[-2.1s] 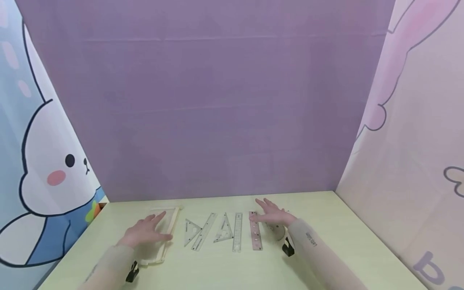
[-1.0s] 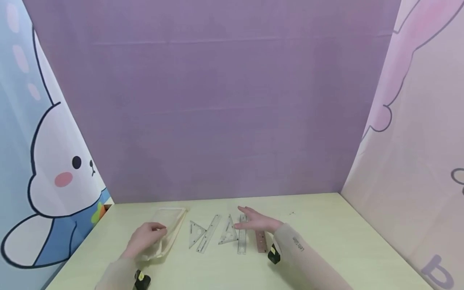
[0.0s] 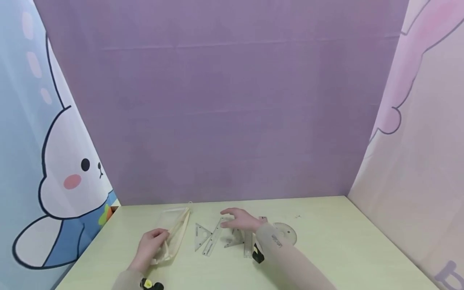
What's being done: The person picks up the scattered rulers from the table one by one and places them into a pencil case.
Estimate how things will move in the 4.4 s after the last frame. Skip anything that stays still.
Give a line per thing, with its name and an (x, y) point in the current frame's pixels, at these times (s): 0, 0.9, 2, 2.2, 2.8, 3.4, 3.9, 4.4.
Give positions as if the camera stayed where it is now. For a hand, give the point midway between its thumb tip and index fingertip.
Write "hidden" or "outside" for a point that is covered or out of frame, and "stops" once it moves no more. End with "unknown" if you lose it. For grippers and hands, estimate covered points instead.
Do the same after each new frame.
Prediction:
right hand: (219, 220) (205, 223) (197, 229) (197, 229) (195, 230) (198, 232) (198, 230) (197, 229)

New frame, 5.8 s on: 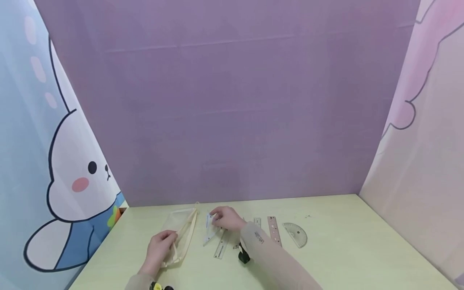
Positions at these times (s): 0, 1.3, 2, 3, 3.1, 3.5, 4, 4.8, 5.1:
clear isosceles triangle ruler: (211, 230) (209, 229) (208, 224) (194, 224) (193, 225) (188, 228) (187, 229) hidden hidden
right hand: (209, 220) (209, 220) (207, 215) (196, 220) (194, 221) (191, 226) (190, 227) (215, 216) (227, 218)

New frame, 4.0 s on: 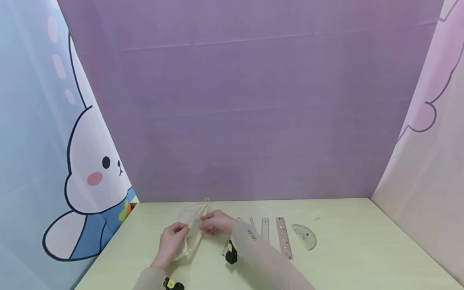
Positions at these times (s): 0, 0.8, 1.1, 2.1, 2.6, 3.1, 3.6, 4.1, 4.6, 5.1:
right hand: (198, 225) (223, 214) (235, 217) (228, 230) (225, 231) (227, 225) (228, 229) (228, 228) (229, 225) (227, 223)

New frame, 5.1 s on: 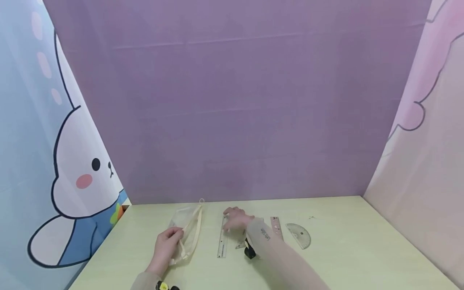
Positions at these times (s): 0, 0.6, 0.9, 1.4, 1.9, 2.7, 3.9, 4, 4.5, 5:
right hand: (222, 224) (216, 232) (214, 234) (214, 232) (214, 230) (217, 226) (216, 222) (216, 223) (216, 224) (220, 226)

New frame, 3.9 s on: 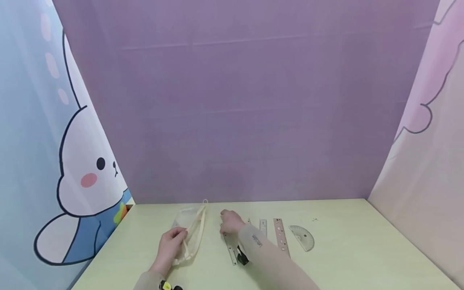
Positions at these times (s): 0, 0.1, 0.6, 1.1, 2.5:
clear straight ruler: (231, 243) (231, 244) (231, 245) (233, 243) (234, 225)
right hand: (219, 223) (219, 224) (219, 224) (223, 227) (233, 211)

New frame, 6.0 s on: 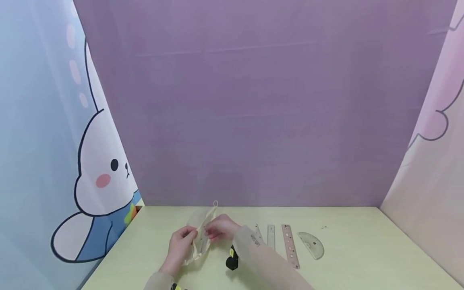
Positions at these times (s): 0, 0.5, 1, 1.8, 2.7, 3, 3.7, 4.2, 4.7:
right hand: (203, 230) (202, 233) (203, 234) (224, 220) (252, 228) (251, 232) stops

